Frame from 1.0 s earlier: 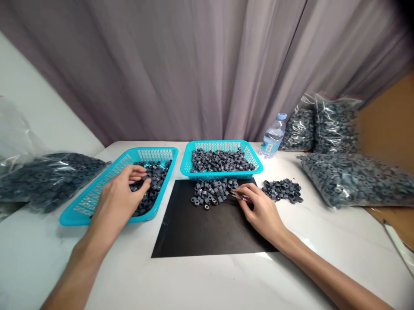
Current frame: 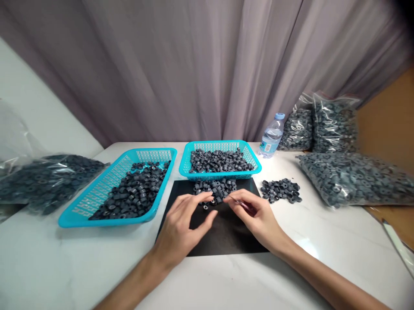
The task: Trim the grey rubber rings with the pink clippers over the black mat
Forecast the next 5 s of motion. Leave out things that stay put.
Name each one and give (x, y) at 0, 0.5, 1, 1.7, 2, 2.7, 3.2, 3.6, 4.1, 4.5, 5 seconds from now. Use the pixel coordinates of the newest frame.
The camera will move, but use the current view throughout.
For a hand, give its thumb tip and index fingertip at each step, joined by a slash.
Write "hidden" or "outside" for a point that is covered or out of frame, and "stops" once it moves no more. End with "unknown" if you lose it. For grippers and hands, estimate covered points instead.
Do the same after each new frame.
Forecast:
pink clippers: (238, 202) (241, 197) (244, 193) (232, 215) (233, 217) (229, 230) (230, 228) (233, 224) (240, 216) (238, 216) (247, 200)
grey rubber ring: hidden (212, 208) (212, 206) (217, 210) (216, 209) (219, 215) (221, 217) (218, 215) (219, 213) (219, 214) (220, 210)
left hand: (209, 211)/(212, 197) (210, 212)/(215, 208) (213, 212)/(213, 205) (216, 213)/(221, 207) (217, 213)/(219, 207) (221, 219)/(223, 214) (222, 221)/(222, 216) (217, 217)/(218, 214) (218, 220)/(217, 214) (217, 223)/(219, 215) (220, 215)/(218, 214)
right hand: (232, 202)/(226, 205) (236, 195)/(231, 195) (242, 192)/(237, 193) (230, 215)/(222, 211) (236, 215)/(220, 209) (233, 221)/(221, 210) (231, 220)/(222, 211) (226, 221)/(222, 214) (227, 217)/(225, 214) (225, 215)/(224, 215) (235, 199)/(234, 201)

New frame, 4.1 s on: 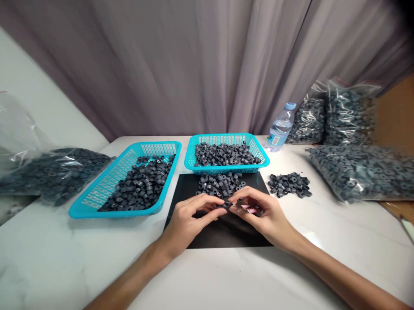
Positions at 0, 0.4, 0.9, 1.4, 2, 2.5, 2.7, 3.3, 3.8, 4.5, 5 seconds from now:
pink clippers: (247, 208) (246, 209) (254, 193) (253, 192) (247, 192) (244, 193) (242, 194) (243, 194) (241, 195) (241, 206) (241, 202)
grey rubber ring: (226, 206) (226, 207) (227, 203) (219, 197) (209, 193) hidden hidden hidden hidden hidden hidden
left hand: (224, 213)/(223, 206) (224, 215)/(226, 207) (227, 207)/(224, 207) (218, 197)/(219, 204) (206, 187)/(206, 194) (160, 171)/(160, 175) (154, 175)/(153, 181) (158, 178)/(157, 177) (152, 177)/(157, 171) (222, 216)/(226, 207) (220, 209)/(225, 202)
right hand: (234, 209)/(232, 206) (232, 208)/(231, 207) (242, 192)/(241, 193) (238, 197)/(241, 196) (240, 192)/(240, 189) (242, 193)/(237, 191) (242, 193)/(236, 190) (244, 194)/(237, 193) (244, 196)/(238, 195) (230, 206)/(227, 214) (232, 203)/(228, 210)

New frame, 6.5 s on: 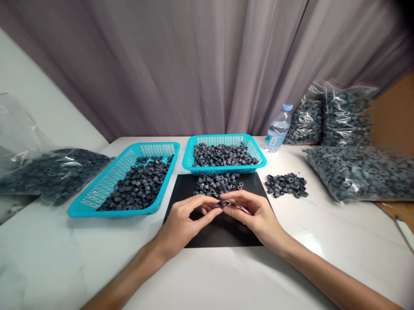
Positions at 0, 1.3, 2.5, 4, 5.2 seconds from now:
right hand: (226, 210)/(223, 200) (226, 207)/(224, 205) (225, 212)/(220, 209) (225, 208)/(221, 206) (228, 201)/(226, 201)

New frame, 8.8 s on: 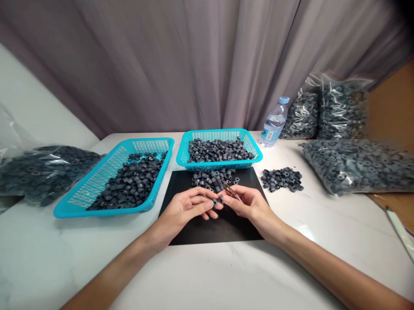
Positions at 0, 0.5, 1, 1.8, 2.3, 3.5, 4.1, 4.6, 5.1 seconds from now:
pink clippers: (233, 194) (233, 194) (232, 194) (232, 200) (231, 205) (235, 204) (240, 184) (238, 186) (228, 205)
left hand: (215, 202)/(218, 199) (217, 202)/(220, 199) (216, 203)/(219, 200) (217, 205)/(218, 201) (214, 207)/(216, 202) (214, 208)/(217, 203) (145, 169)/(141, 159) (201, 200)/(208, 199) (208, 201)/(207, 204)
right hand: (223, 196)/(219, 198) (224, 197)/(218, 198) (224, 197)/(218, 198) (221, 205)/(220, 202) (221, 206)/(221, 204) (219, 208)/(220, 204) (236, 185)/(235, 180) (238, 188)/(232, 187) (234, 205)/(226, 205)

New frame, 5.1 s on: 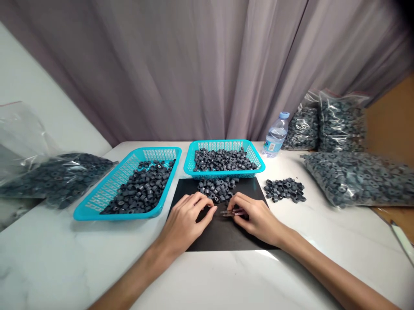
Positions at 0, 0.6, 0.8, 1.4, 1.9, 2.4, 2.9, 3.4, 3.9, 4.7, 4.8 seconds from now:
pink clippers: (233, 213) (243, 198) (247, 198) (237, 213) (232, 202) (232, 205) (235, 200) (235, 203) (235, 205) (237, 205) (238, 205)
left hand: (214, 208)/(213, 211) (214, 210)/(213, 214) (213, 210)/(213, 214) (220, 214)/(222, 211) (220, 222)/(224, 209) (217, 218)/(226, 209) (216, 211)/(219, 206) (218, 213)/(221, 205) stops
right hand: (238, 213)/(231, 213) (244, 201)/(241, 196) (242, 198)/(241, 197) (226, 212)/(226, 215) (227, 206)/(228, 209) (227, 209)/(223, 212) (229, 203)/(226, 207) (228, 208)/(223, 204) (227, 209)/(224, 207) (228, 209)/(227, 206) (228, 210)/(228, 205)

